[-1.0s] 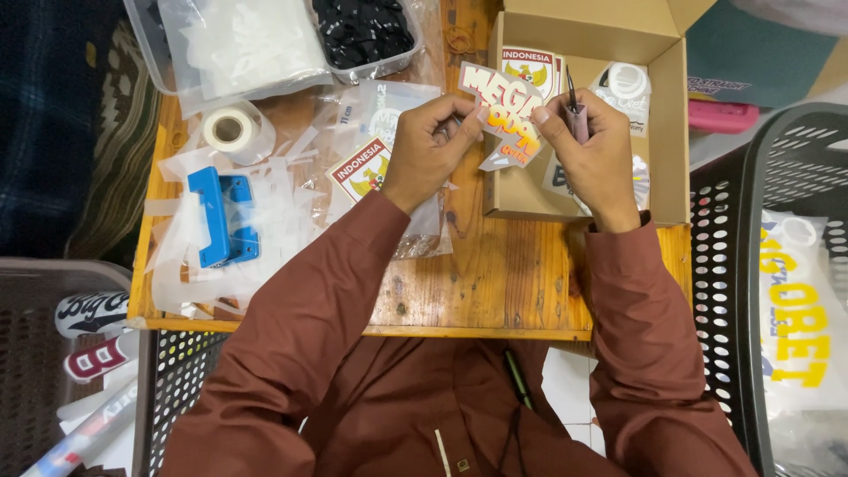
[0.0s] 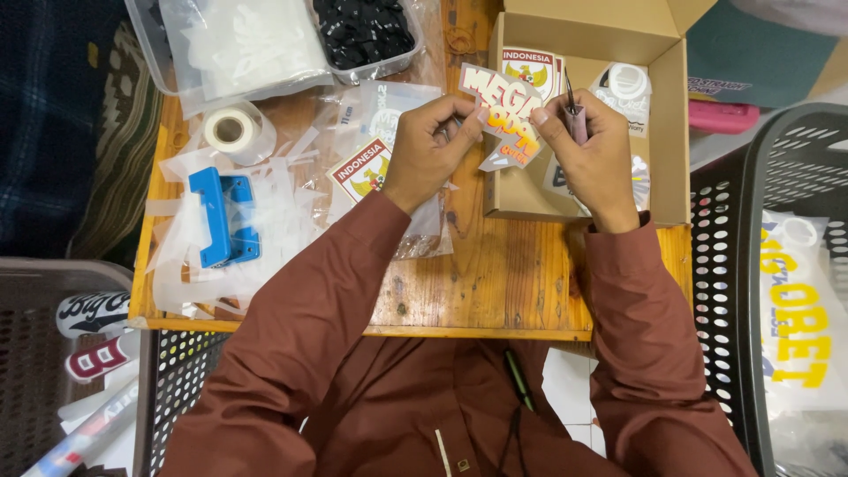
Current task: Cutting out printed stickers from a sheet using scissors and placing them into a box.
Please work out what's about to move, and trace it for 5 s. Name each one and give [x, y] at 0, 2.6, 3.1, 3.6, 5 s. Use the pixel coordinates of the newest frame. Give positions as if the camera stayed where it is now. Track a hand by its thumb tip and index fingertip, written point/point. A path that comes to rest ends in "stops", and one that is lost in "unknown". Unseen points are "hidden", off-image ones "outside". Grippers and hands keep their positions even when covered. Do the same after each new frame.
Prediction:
MEGA lettering sticker: [505, 114] hidden hidden [560, 120] [497, 124]
pink-handled snip scissors: [576, 115] hidden hidden hidden [561, 131]
left hand: [485, 116]/[485, 126] [149, 405]/[143, 398] [174, 395]/[159, 399] [230, 257]/[225, 261] [489, 117]/[482, 137]

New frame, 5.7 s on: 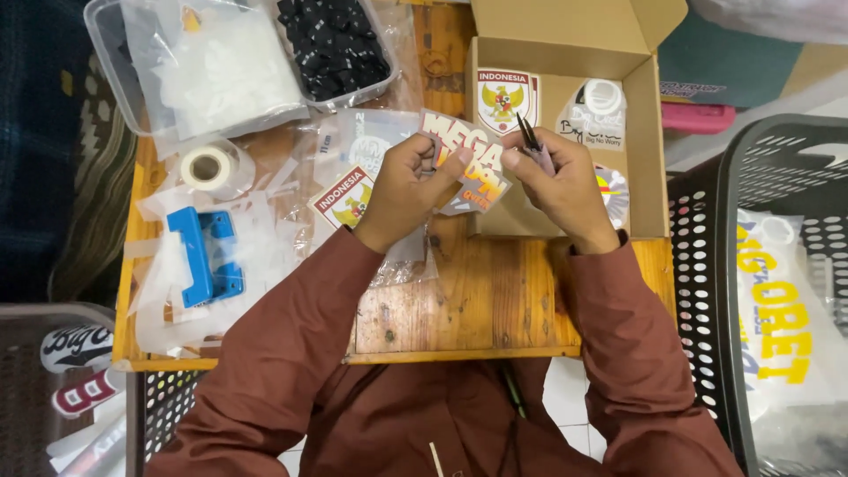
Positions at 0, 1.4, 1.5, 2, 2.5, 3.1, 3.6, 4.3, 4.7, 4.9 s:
MEGA lettering sticker: [466, 162] [467, 167] [468, 167] [467, 168] [468, 172] [471, 175] [465, 171] [559, 180] [559, 190] [558, 197]
pink-handled snip scissors: [537, 150] [507, 158] [508, 159] [507, 155] [505, 155] [505, 152] [528, 159] [611, 158] [594, 160] [596, 173]
left hand: [464, 151]/[453, 161] [471, 161]/[457, 181] [470, 161]/[457, 181] [471, 160]/[455, 183] [473, 164]/[457, 188] [477, 170]/[456, 190] [475, 164]/[442, 185] [487, 178]/[488, 177] [488, 183]/[488, 184] [507, 195]/[500, 199]
right hand: [510, 153]/[501, 148] [515, 149]/[488, 150] [517, 150]/[490, 152] [516, 151]/[492, 161] [514, 151]/[492, 168] [515, 147]/[500, 174] [500, 169]/[504, 161] [585, 172]/[579, 157] [580, 178]/[588, 176] [582, 192]/[608, 198]

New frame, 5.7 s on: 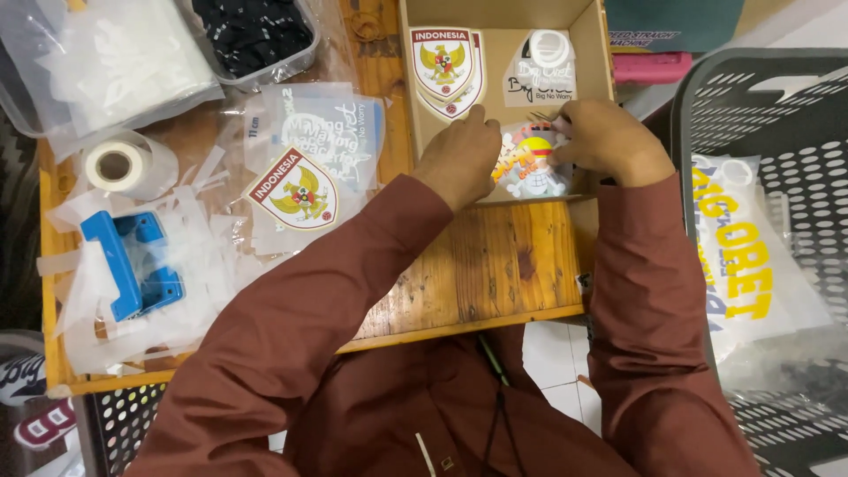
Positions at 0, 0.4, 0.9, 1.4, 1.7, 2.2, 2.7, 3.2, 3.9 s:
MEGA lettering sticker: [507, 159] [510, 161] [505, 161] [503, 162] [500, 163] [500, 166] [502, 163] [503, 154] [473, 126]
pink-handled snip scissors: [554, 122] [636, 77] [594, 113] [552, 124] [554, 129] [664, 74] [654, 74] [659, 73] [692, 65]
straw-hat skull sticker: [539, 164] [585, 100] [566, 151] [544, 162] [540, 163] [604, 92] [597, 84] [601, 86] [625, 80]
round pink sticker with black lettering: hidden [550, 165] [550, 165] [566, 140] [576, 124] [595, 95] [591, 87] [599, 87] [623, 82]
round orange and teal sticker: hidden hidden hidden hidden hidden [543, 162] [543, 162] [560, 157] [545, 160]
left hand: [482, 181]/[485, 141] [486, 175]/[489, 142] [465, 154]/[491, 141] [489, 194]/[487, 129] [487, 190]/[493, 129] [486, 195]/[492, 138] [481, 191]/[487, 155] [496, 182]/[505, 139] [471, 116]/[486, 99]
right hand: [554, 159]/[560, 130] [619, 93]/[625, 88] [591, 135]/[589, 133] [544, 166]/[558, 128] [550, 165]/[558, 132] [612, 113]/[641, 69] [595, 99]/[640, 70] [603, 98]/[643, 71] [632, 81]/[668, 64]

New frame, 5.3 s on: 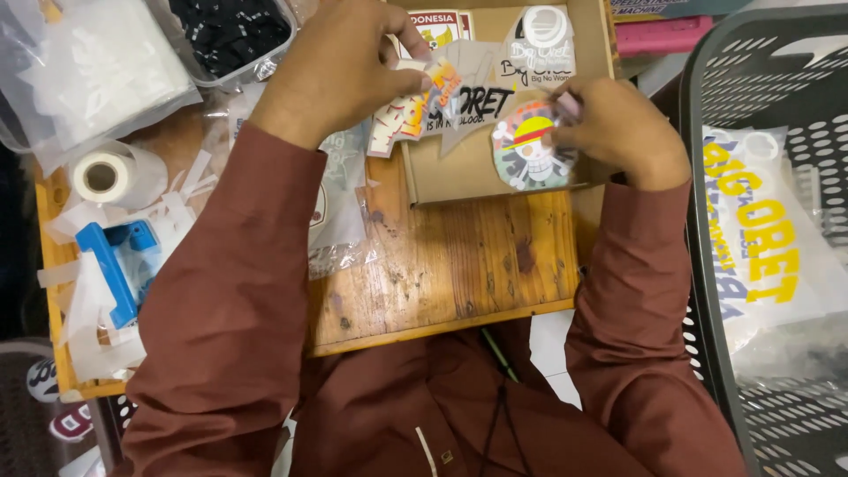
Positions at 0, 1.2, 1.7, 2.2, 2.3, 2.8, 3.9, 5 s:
MEGA lettering sticker: [415, 101] [390, 64] [473, 146] [474, 155] [474, 153] [484, 157] [483, 161] [473, 156]
pink-handled snip scissors: [566, 103] [497, 91] [549, 94] [559, 104] [569, 107] [627, 66] [682, 41] [595, 84]
straw-hat skull sticker: [534, 146] [534, 156] [528, 149] [532, 144] [537, 143] [572, 111] [598, 74] [541, 128]
black BIG ORET lettering sticker: [470, 103] [463, 152] [466, 153] [484, 123] [482, 128] [475, 146] [485, 129] [468, 165]
left hand: [426, 88]/[421, 65] [391, 39]/[401, 17] [459, 129]/[482, 112] [458, 140]/[474, 117] [455, 137]/[473, 116] [457, 148]/[492, 123] [475, 176]/[500, 135] [451, 170]/[467, 135]
right hand: [555, 136]/[561, 108] [491, 118]/[518, 106] [543, 157]/[563, 116] [541, 156]/[558, 106] [552, 151]/[567, 111] [582, 124]/[607, 76] [634, 63]/[663, 51] [568, 117]/[585, 102]

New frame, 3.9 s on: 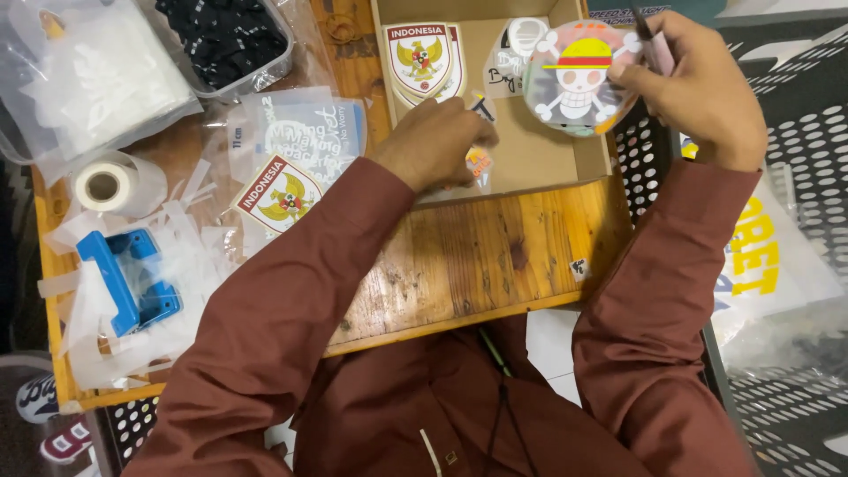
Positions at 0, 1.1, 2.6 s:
MEGA lettering sticker: [474, 163] [464, 158] [433, 154]
pink-handled snip scissors: [655, 46] [577, 88] [622, 47]
straw-hat skull sticker: [579, 78] [527, 131] [530, 147]
black BIG ORET lettering sticker: [474, 133] [460, 167] [431, 169]
left hand: [467, 178]/[489, 139] [443, 174]/[457, 140] [284, 145]/[270, 119]
right hand: [612, 67]/[638, 56] [553, 120]/[568, 105] [592, 52]/[605, 39]

